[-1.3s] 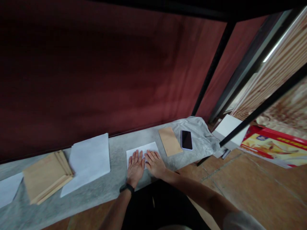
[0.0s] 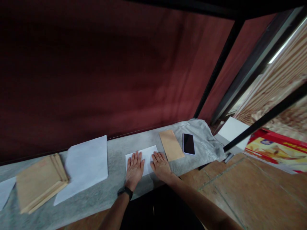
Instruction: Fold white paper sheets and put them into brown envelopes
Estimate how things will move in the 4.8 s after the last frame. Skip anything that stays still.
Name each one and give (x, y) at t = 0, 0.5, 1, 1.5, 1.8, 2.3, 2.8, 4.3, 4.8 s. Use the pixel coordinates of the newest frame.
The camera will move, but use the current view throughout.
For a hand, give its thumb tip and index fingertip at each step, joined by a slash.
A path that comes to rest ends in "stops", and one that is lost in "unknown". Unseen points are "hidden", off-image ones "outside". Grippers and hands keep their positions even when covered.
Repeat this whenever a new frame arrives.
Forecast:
folded white paper sheet: (143, 161) (142, 162) (142, 162) (139, 162) (141, 161) (139, 152) (141, 159) stops
left hand: (142, 161)/(141, 153) (138, 161)/(136, 153) (132, 166)/(125, 159) (128, 166)/(127, 166) (129, 166)/(126, 165) (138, 168)/(137, 162) unknown
right hand: (150, 163)/(151, 155) (146, 158)/(148, 149) (146, 157)/(150, 148) (147, 156)/(150, 148) (139, 177)/(138, 162) (150, 152)/(146, 150) (159, 160)/(158, 150) (147, 156)/(148, 147) (143, 156)/(141, 150)

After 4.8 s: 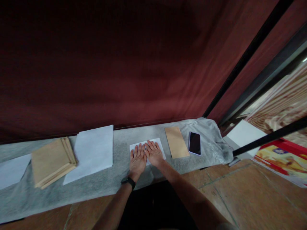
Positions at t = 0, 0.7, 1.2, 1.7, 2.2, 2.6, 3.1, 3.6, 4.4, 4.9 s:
left hand: (144, 155)/(144, 147) (147, 153)/(145, 146) (148, 154)/(145, 146) (149, 156)/(146, 148) (144, 159)/(140, 150) (147, 159)/(142, 151) (146, 160)/(143, 151) (147, 154)/(145, 146) (142, 160)/(135, 152) (148, 166)/(143, 157)
right hand: (147, 150)/(146, 144) (153, 147)/(156, 139) (162, 152)/(163, 147) (164, 156)/(164, 151) (154, 161)/(157, 151) (154, 161)/(158, 151) (151, 151)/(151, 144) (153, 151)/(155, 143) (155, 166)/(157, 155) (158, 166)/(161, 156)

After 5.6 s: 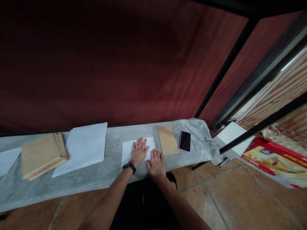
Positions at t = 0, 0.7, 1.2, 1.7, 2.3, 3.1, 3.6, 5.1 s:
folded white paper sheet: (139, 151) (138, 151) (140, 143) (138, 158) (139, 156) (138, 151) (138, 158) (138, 150)
left hand: (148, 148)/(146, 141) (142, 167)/(141, 157) (122, 150)/(130, 147) (129, 157)/(128, 152) (124, 169)/(129, 162) (127, 159)/(128, 160) (125, 170)/(131, 166) (129, 151)/(127, 153)
right hand: (147, 162)/(151, 152) (153, 152)/(154, 148) (149, 147)/(146, 145) (148, 172)/(142, 170) (153, 168)/(146, 164) (149, 157)/(149, 157) (153, 165)/(147, 161) (138, 158)/(140, 150)

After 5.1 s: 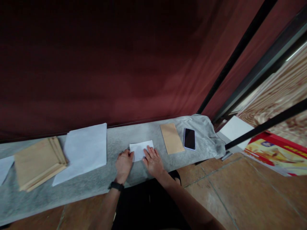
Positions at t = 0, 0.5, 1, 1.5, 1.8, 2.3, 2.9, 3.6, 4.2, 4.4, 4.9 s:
left hand: (132, 153)/(130, 155) (138, 153)/(136, 148) (143, 158)/(143, 148) (146, 155)/(145, 147) (143, 154)/(142, 146) (138, 157)/(135, 147) (147, 159)/(147, 150) (138, 162)/(143, 157) (130, 152)/(129, 148) (134, 157)/(133, 157) (136, 152)/(135, 153)
right hand: (143, 159)/(143, 150) (143, 159)/(144, 150) (147, 152)/(147, 145) (150, 153)/(151, 144) (150, 153)/(151, 144) (144, 158)/(147, 149) (150, 160)/(152, 150) (151, 160)/(152, 151) (152, 151)/(150, 154) (153, 149)/(151, 150) (156, 149)/(155, 143)

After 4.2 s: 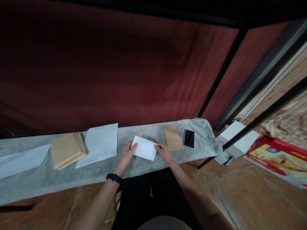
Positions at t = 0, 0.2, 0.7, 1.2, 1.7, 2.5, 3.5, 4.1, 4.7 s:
folded white paper sheet: (144, 148) (147, 148) (148, 147) (148, 148) (148, 149) (148, 149) (149, 149) (149, 140) (149, 150)
left hand: (137, 143)/(136, 141) (140, 148)/(139, 150) (141, 146)/(140, 147) (140, 150)/(139, 147) (153, 152)/(153, 145) (147, 152)/(144, 145) (146, 151)/(143, 143) (140, 146)/(143, 144) (150, 155)/(152, 148)
right hand: (155, 146)/(153, 148) (156, 144)/(155, 146) (159, 146)/(158, 141) (151, 159)/(151, 151) (151, 159)/(152, 151) (154, 154)/(157, 146) (156, 144)/(155, 141) (155, 144)/(152, 144) (154, 155)/(154, 148)

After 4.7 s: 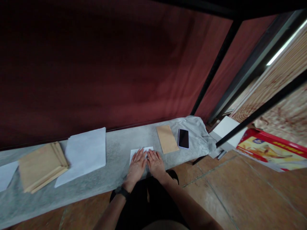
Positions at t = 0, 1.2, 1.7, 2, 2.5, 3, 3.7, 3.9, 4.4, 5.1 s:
left hand: (144, 161)/(145, 153) (144, 160)/(143, 152) (139, 166)/(139, 158) (136, 166)/(141, 158) (134, 149)/(134, 146) (137, 154)/(136, 155) (149, 160)/(148, 151) (144, 160)/(142, 151) (143, 159)/(143, 150) (132, 154)/(129, 149)
right hand: (147, 160)/(147, 153) (147, 160)/(150, 150) (147, 160)/(150, 150) (148, 160)/(151, 150) (152, 152)/(150, 154) (152, 152)/(151, 144) (147, 168)/(146, 159) (147, 168)/(146, 159) (150, 156)/(149, 148) (150, 151)/(148, 152)

